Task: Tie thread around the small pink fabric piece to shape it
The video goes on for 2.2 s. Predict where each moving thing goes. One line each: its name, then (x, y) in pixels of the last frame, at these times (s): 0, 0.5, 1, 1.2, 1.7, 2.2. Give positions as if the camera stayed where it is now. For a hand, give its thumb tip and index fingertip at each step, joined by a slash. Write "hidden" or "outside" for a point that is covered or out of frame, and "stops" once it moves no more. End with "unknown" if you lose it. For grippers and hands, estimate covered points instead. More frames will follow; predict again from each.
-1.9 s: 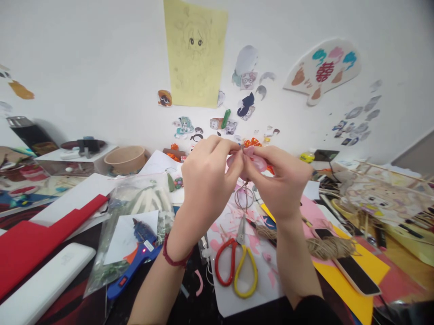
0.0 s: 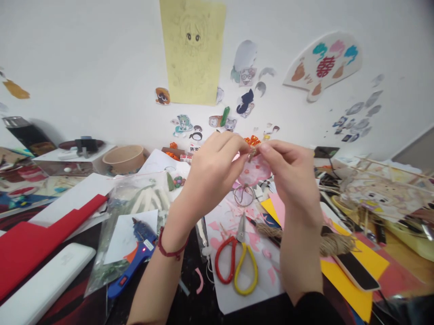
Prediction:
small pink fabric piece: (256, 169) (260, 169) (258, 166) (259, 164) (270, 155) (269, 162)
left hand: (247, 154)/(249, 159) (248, 153)/(250, 159) (239, 150)/(246, 156) (242, 149)/(246, 155) (253, 153)/(247, 151) (256, 159)/(248, 165)
right hand: (258, 146)/(252, 152) (259, 143)/(258, 144) (270, 138)/(264, 141) (266, 138)/(262, 139) (248, 160)/(255, 167) (249, 170)/(266, 182)

